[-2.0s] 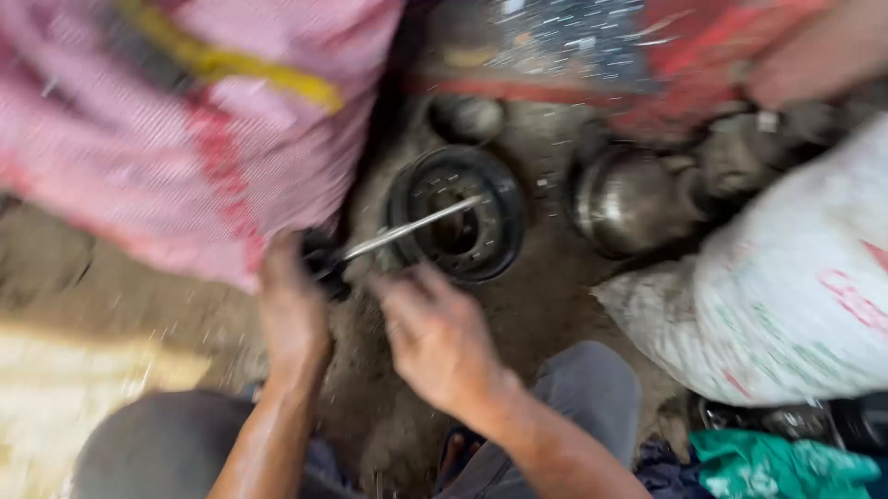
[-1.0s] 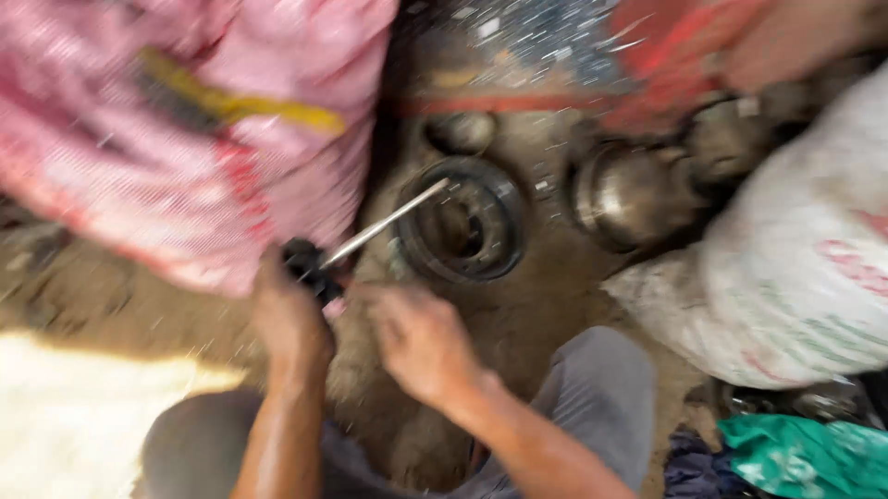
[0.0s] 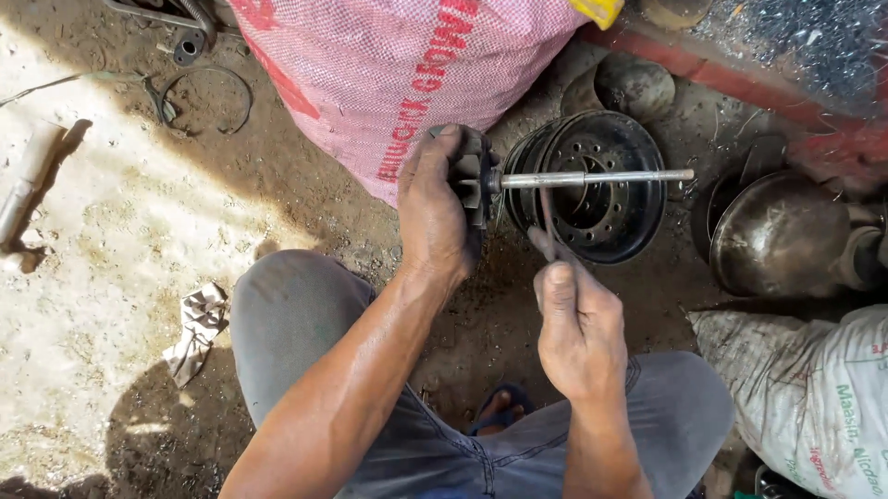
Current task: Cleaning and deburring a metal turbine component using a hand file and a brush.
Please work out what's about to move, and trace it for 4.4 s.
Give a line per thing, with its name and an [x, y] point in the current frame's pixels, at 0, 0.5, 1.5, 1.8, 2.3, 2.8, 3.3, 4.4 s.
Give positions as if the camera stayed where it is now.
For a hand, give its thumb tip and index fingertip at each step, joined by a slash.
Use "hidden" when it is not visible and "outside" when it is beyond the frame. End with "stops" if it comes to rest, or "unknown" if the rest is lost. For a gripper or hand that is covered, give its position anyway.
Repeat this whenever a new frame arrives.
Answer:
black turbine wheel with steel shaft: [499, 180] [503, 177] [509, 183] [520, 186] [518, 190] [528, 193] [518, 183] [507, 184]
orange and grey hacksaw blade: [554, 256] [552, 265] [542, 254] [522, 263] [538, 264] [548, 259] [523, 253] [528, 248]
left hand: [451, 129]/[473, 143] [454, 133]/[470, 145] [468, 140]/[472, 152] [471, 143]/[468, 151] [477, 148]/[474, 152] [488, 150]/[481, 150] [465, 144]/[467, 149] [453, 150]/[469, 154]
right hand: [559, 265]/[523, 266] [533, 271]/[516, 254] [535, 258]/[533, 240] [523, 254]/[511, 236] [540, 234]/[528, 213] [550, 228]/[536, 210] [522, 238]/[514, 226] [524, 239]/[515, 231]

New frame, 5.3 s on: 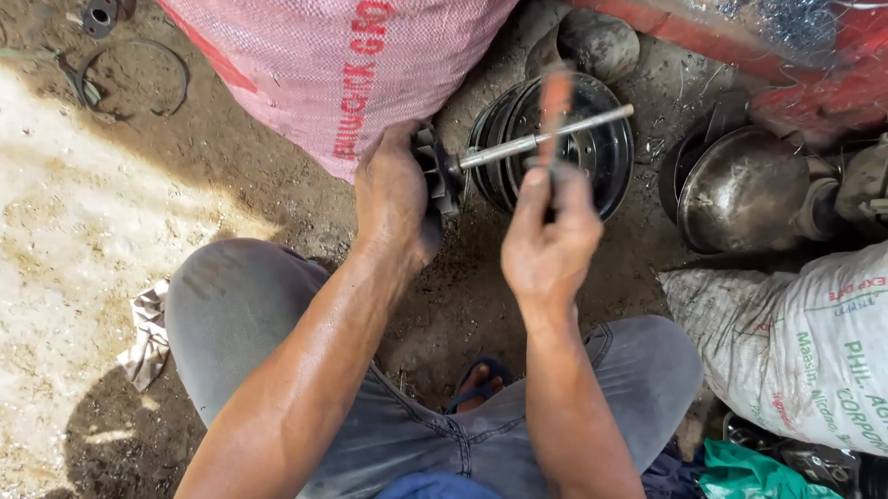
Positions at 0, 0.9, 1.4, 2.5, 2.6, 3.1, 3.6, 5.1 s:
black turbine wheel with steel shaft: [462, 162] [480, 174] [485, 178] [477, 169] [477, 167] [481, 168] [495, 164] [513, 191]
orange and grey hacksaw blade: [545, 180] [538, 200] [564, 201] [517, 192] [517, 191] [529, 190] [509, 209] [569, 217]
left hand: [412, 121]/[434, 133] [419, 133]/[439, 137] [447, 129]/[488, 157] [429, 135]/[454, 138] [425, 133]/[448, 136] [428, 136]/[450, 138] [443, 136]/[447, 128] [485, 185]/[490, 132]
right hand: [537, 180]/[527, 170] [477, 171]/[481, 193] [604, 175]/[552, 169] [518, 180]/[503, 193] [516, 179]/[503, 194] [527, 178]/[511, 188] [509, 198]/[489, 208] [517, 196]/[513, 192]

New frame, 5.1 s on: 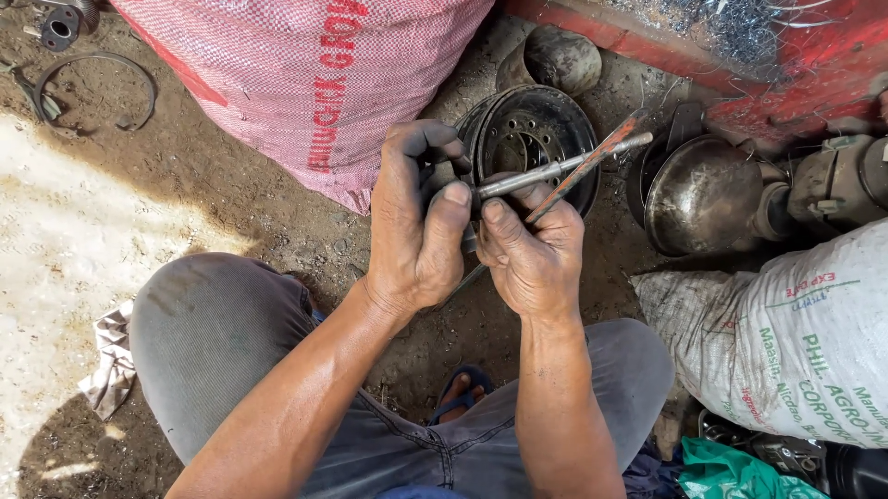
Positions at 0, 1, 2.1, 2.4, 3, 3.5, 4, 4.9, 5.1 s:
black turbine wheel with steel shaft: [479, 193] [445, 152] [416, 144] [418, 155] [420, 164] [425, 168] [436, 182] [426, 164] [431, 161]
orange and grey hacksaw blade: [534, 218] [502, 233] [494, 243] [509, 245] [530, 254] [566, 248] [474, 267] [455, 258] [460, 252]
left hand: [449, 186]/[453, 135] [386, 112]/[425, 108] [353, 92]/[390, 96] [364, 96]/[399, 107] [380, 106]/[413, 118] [385, 111]/[427, 117] [393, 117]/[420, 129] [374, 121]/[397, 114] [376, 123]/[398, 111]
right hand: [484, 198]/[480, 194] [514, 229]/[469, 230] [485, 260]/[490, 225] [488, 256]/[490, 222] [495, 243]/[503, 202] [542, 241]/[545, 214] [457, 267]/[454, 224] [443, 255]/[437, 218] [446, 248]/[446, 214]

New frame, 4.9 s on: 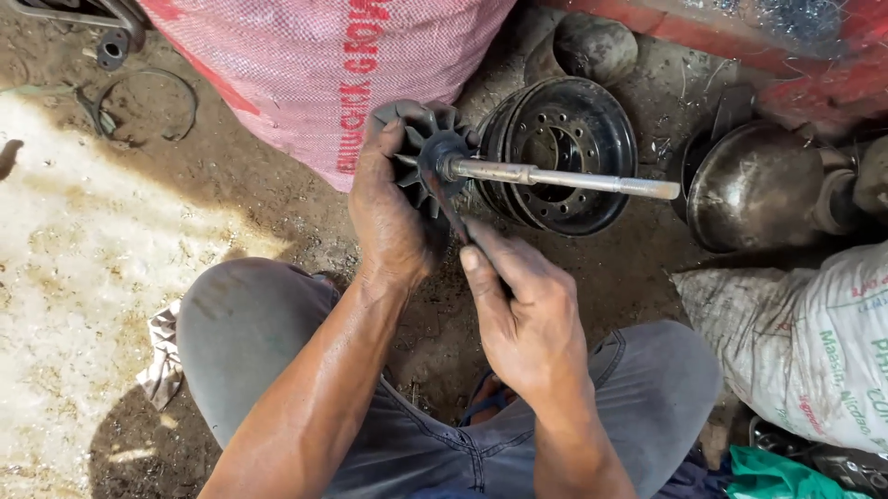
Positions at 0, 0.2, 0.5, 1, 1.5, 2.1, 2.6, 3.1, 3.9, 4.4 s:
black turbine wheel with steel shaft: [452, 166] [457, 163] [458, 163] [430, 149] [423, 169] [436, 185] [430, 158] [380, 139] [459, 126] [456, 139]
orange and grey hacksaw blade: [483, 261] [488, 255] [494, 254] [526, 291] [558, 271] [617, 282] [648, 272] [631, 253] [606, 226] hidden
yellow-handled wire brush: hidden hidden hidden hidden hidden hidden hidden outside [603, 110] [489, 123]
left hand: [400, 126]/[422, 117] [401, 127]/[423, 115] [403, 131]/[418, 118] [363, 97]/[410, 100] [391, 119]/[436, 116] [420, 127]/[468, 137] [397, 108]/[459, 118] [352, 100]/[403, 90] [413, 89]/[448, 127] [400, 114]/[431, 127]
right hand: [471, 259]/[465, 220] [474, 251]/[473, 216] [480, 251]/[473, 216] [495, 286]/[488, 243] [509, 239]/[506, 195] [544, 257]/[531, 207] [595, 232]/[602, 183] [690, 49]/[684, 102] [610, 192]/[575, 206] [514, 180]/[492, 212]

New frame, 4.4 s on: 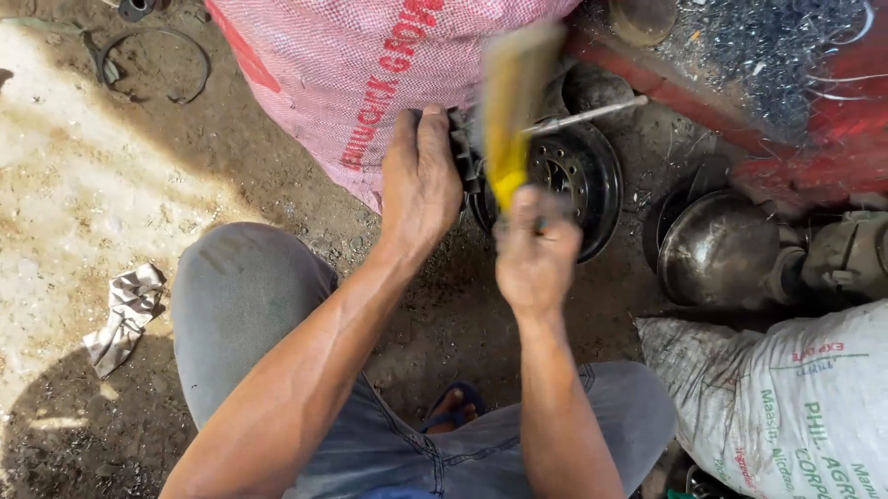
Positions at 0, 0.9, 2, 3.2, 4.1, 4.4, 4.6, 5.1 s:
black turbine wheel with steel shaft: [479, 147] [473, 147] [472, 125] [456, 116] [457, 125] [476, 162] [464, 131] [436, 109]
yellow-handled wire brush: [511, 139] [493, 191] [588, 215] [539, 172] [523, 170] [505, 193] [525, 209] [538, 222]
left hand: [435, 112]/[456, 131] [425, 108]/[450, 140] [412, 76]/[464, 141] [395, 74]/[429, 103] [415, 84]/[392, 73] [453, 117]/[454, 108] [408, 95]/[427, 128] [391, 61]/[419, 105]
right hand: [525, 195]/[497, 222] [510, 216]/[493, 248] [590, 250]/[553, 266] [548, 221]/[526, 245] [547, 215]/[517, 251] [528, 224]/[513, 257] [549, 234]/[521, 272] [550, 248]/[529, 274]

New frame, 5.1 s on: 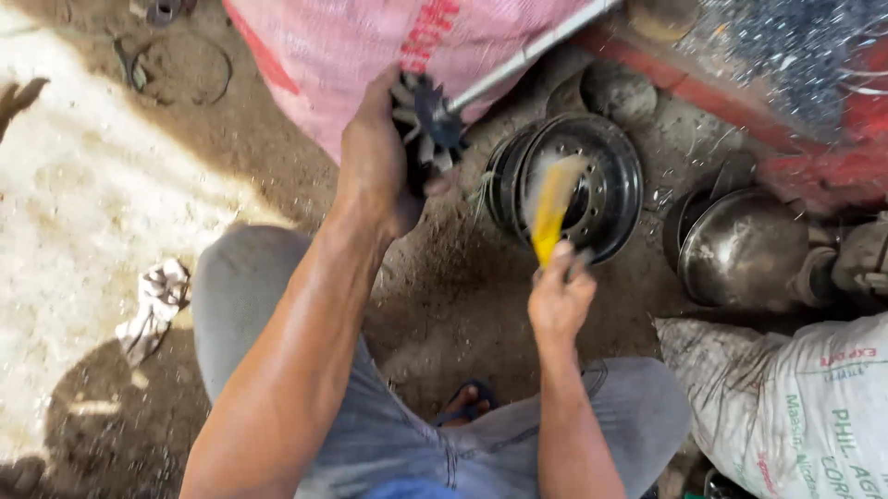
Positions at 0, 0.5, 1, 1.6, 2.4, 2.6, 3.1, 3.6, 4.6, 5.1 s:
black turbine wheel with steel shaft: [444, 114] [440, 114] [467, 130] [462, 143] [432, 115] [433, 122] [454, 126] [460, 138] [517, 169] [491, 162]
orange and grey hacksaw blade: hidden [577, 275] [572, 276] [561, 252] hidden hidden hidden [604, 240] [618, 178] [621, 262]
yellow-handled wire brush: [549, 222] [565, 216] [553, 217] [529, 186] [477, 180] [537, 171] [534, 151] [686, 138] [812, 114] [743, 191]
left hand: [399, 67]/[427, 109] [418, 96]/[470, 123] [426, 94]/[454, 105] [405, 100]/[436, 121] [385, 92]/[355, 77] [386, 89]/[402, 116] [409, 91]/[431, 109] [428, 104]/[449, 140] [473, 117]/[514, 165] [434, 102]/[445, 103]
right hand: [561, 248]/[541, 274] [574, 243]/[541, 278] [562, 242]/[526, 277] [546, 216]/[512, 256] [501, 210]/[498, 234] [559, 211]/[532, 236] [544, 207]/[512, 234] [603, 186]/[598, 220] [689, 139]/[662, 141] [667, 232]/[607, 233]

